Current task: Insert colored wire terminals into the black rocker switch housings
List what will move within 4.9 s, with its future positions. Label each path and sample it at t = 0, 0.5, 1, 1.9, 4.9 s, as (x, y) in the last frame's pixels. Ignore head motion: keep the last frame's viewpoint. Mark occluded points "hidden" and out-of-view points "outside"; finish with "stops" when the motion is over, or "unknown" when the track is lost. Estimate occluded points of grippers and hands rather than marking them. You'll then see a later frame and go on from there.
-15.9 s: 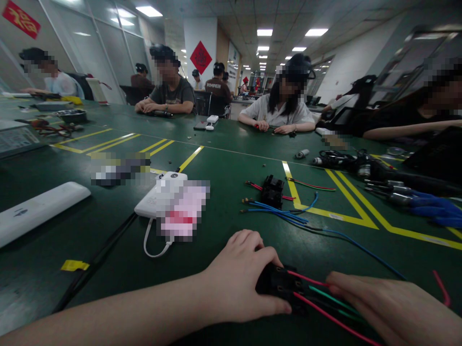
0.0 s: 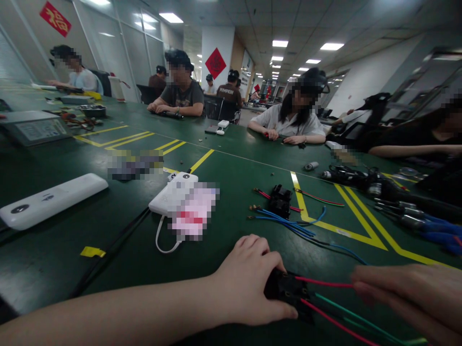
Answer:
red wire with terminal: hidden (333, 296) (347, 291) (335, 296) (338, 289)

